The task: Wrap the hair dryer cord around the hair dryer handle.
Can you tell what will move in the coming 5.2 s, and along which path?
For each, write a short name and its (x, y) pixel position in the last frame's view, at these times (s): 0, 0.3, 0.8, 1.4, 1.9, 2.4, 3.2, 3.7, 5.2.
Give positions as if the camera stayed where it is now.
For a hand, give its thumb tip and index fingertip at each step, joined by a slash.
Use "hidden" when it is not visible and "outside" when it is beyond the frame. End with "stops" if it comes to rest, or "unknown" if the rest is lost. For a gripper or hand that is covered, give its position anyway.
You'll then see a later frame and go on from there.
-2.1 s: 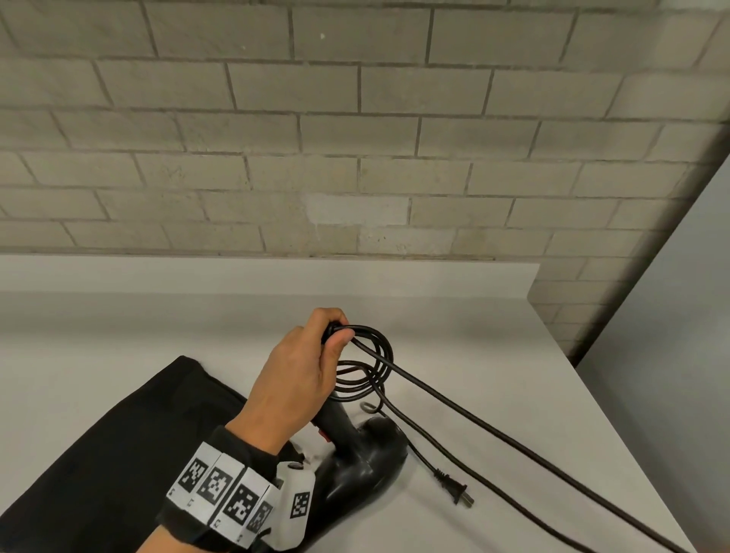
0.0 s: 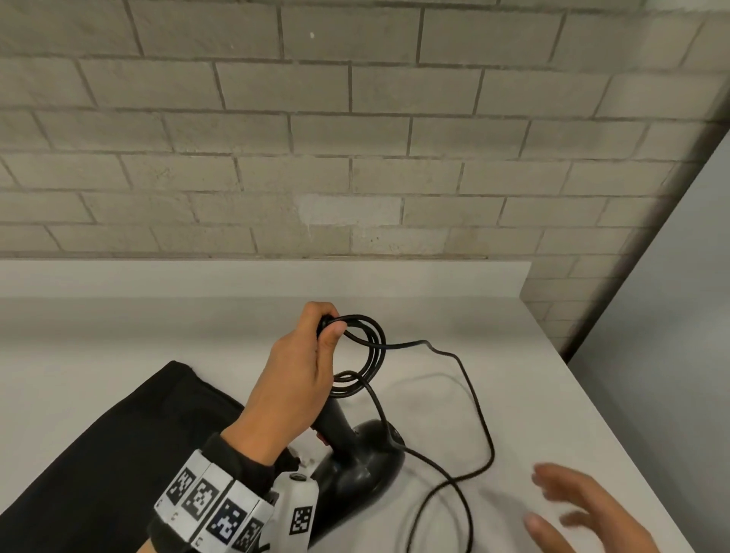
black hair dryer: (357, 465) (351, 480) (355, 465) (357, 474) (359, 477) (357, 484) (360, 487) (361, 487) (373, 475)
black hair dryer cord: (362, 348) (375, 358) (358, 350) (379, 367) (374, 367) (378, 383) (391, 390) (379, 387) (394, 367)
left hand: (340, 324)/(344, 322) (358, 333)/(360, 329) (336, 324)/(339, 323) (361, 346)/(362, 340) (361, 338)/(359, 336) (373, 372)/(375, 350) (385, 369)/(384, 366) (387, 376)/(380, 355) (370, 356)/(377, 346)
right hand: (483, 521)/(497, 472) (350, 419)/(349, 413) (592, 463)/(551, 447) (396, 392)/(407, 343) (386, 377)/(381, 367) (376, 360)/(367, 367) (371, 341)/(378, 358) (382, 332)/(390, 381) (390, 366)/(403, 362)

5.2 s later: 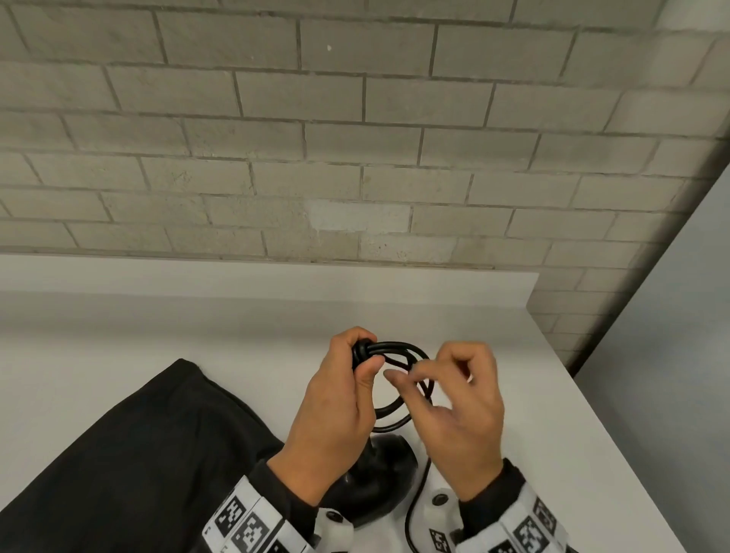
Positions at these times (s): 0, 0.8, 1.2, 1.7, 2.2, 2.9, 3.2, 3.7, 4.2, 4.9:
black hair dryer: (376, 477) (375, 474) (375, 466) (362, 463) (367, 464) (368, 466) (368, 465) (350, 483) (317, 426) (319, 448)
black hair dryer cord: (400, 371) (391, 367) (398, 364) (364, 351) (371, 352) (377, 359) (372, 357) (374, 359) (326, 338) (340, 362)
left hand: (376, 359)/(383, 350) (371, 356)/(373, 341) (374, 347)/(373, 335) (336, 332)/(333, 321) (346, 334)/(344, 321) (354, 339)/(350, 323) (345, 337)/(342, 325) (349, 338)/(346, 328) (299, 314)/(298, 307) (309, 336)/(313, 329)
right hand: (395, 370)/(409, 367) (380, 404)/(390, 419) (403, 477)/(427, 455) (496, 522)/(503, 515) (554, 503)/outside (557, 533)/outside (511, 508)/(549, 463) (342, 444)/(341, 458) unknown

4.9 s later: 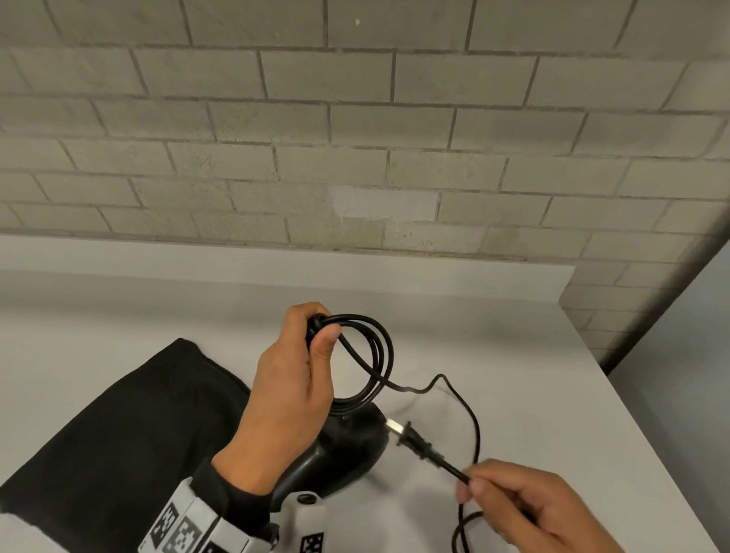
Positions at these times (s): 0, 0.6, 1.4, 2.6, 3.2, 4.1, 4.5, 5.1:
black hair dryer: (342, 447) (342, 457) (348, 473) (352, 475) (349, 465) (347, 468) (349, 457) (343, 448)
black hair dryer cord: (365, 357) (375, 370) (398, 384) (397, 384) (388, 378) (382, 369) (386, 367) (373, 358)
left hand: (333, 330)/(338, 322) (348, 345)/(351, 338) (401, 386)/(388, 356) (373, 370)/(374, 345) (365, 352)/(363, 345) (368, 341)/(366, 332) (374, 339)/(367, 329) (355, 327)/(350, 318)
right hand: (465, 493)/(457, 519) (389, 418)/(398, 377) (373, 328)/(370, 332) (382, 396)/(377, 375) (390, 392)/(412, 373) (398, 390)/(389, 418) (400, 429)/(421, 465) (460, 533)/(498, 520)

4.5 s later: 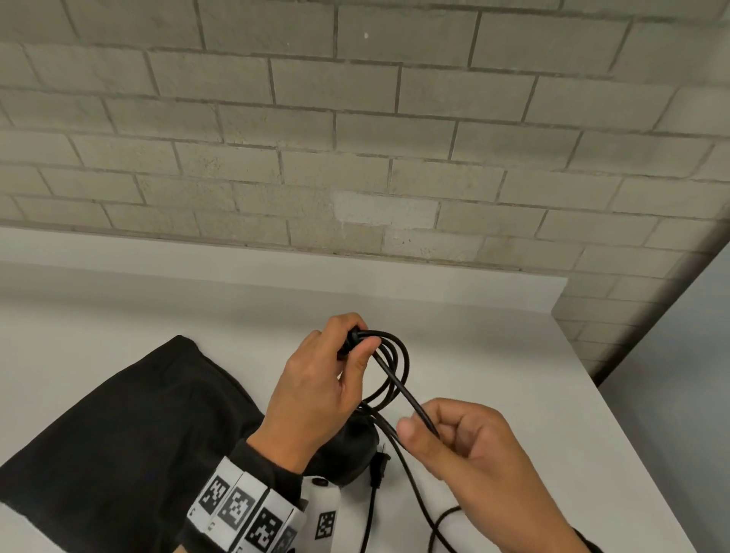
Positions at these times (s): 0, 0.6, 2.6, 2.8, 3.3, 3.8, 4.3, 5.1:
black hair dryer: (347, 450) (340, 442) (333, 443) (342, 445) (344, 443) (357, 451) (360, 458) (363, 473)
black hair dryer cord: (384, 365) (372, 356) (333, 337) (361, 344) (357, 340) (390, 363) (398, 368) (415, 398)
left hand: (374, 337)/(367, 328) (355, 326)/(350, 318) (307, 308)/(313, 304) (340, 314)/(344, 311) (334, 314)/(339, 308) (374, 333)/(374, 326) (395, 341)/(386, 332) (408, 364)/(397, 358)
right hand: (396, 423)/(415, 459) (451, 524)/(487, 515) outside (420, 500)/(430, 459) (487, 500)/(490, 534) (391, 416)/(416, 354) (413, 363)/(404, 352) (416, 340)/(402, 351)

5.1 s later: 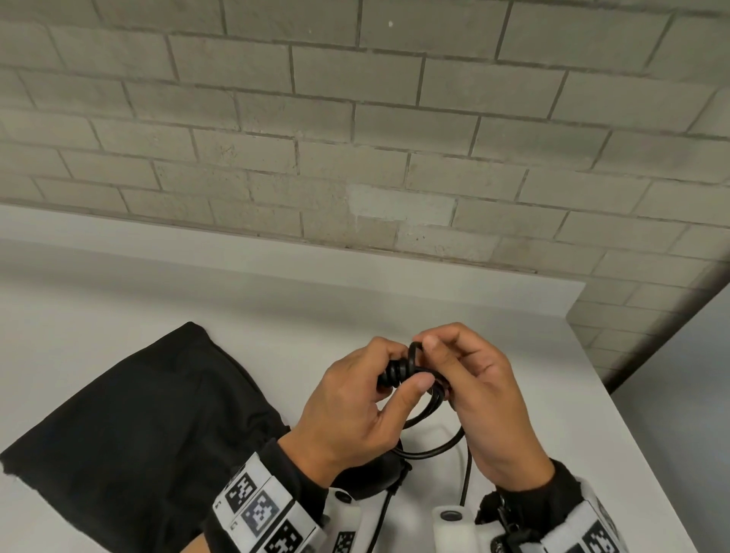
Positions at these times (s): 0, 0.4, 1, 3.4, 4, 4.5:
black hair dryer: (373, 473) (370, 468) (366, 468) (348, 444) stops
black hair dryer cord: (428, 399) (420, 391) (414, 380) (368, 341) (366, 346) (361, 339)
left hand: (424, 364)/(411, 358) (412, 369)/(403, 355) (399, 354)/(394, 343) (357, 314)/(345, 309) (349, 315)/(345, 312) (345, 309)/(340, 308)
right hand: (431, 340)/(416, 350) (411, 377)/(402, 363) (396, 376)/(405, 360) (516, 511)/(541, 500) (388, 474)/(380, 494) outside/(505, 484)

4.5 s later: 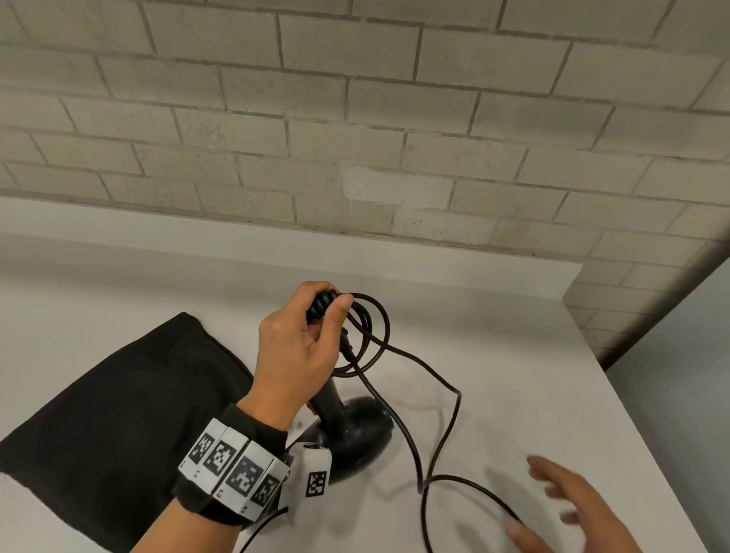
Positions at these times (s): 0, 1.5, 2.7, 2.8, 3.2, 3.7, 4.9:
black hair dryer: (351, 433) (362, 451) (356, 462) (357, 462) (356, 460) (347, 456) (348, 436)
black hair dryer cord: (363, 328) (392, 358) (396, 372) (395, 369) (397, 367) (379, 348) (359, 333)
left hand: (346, 298)/(340, 297) (376, 323)/(375, 321) (381, 342)/(375, 340) (376, 340)/(368, 339) (384, 341)/(378, 331) (363, 325)/(355, 322) (340, 302)/(332, 302)
right hand: (497, 548)/(510, 469) (408, 345)/(399, 339) (379, 380)/(373, 354) (371, 378)/(372, 359) (370, 380)/(365, 356) (358, 374)/(355, 393) (521, 520)/(531, 525)

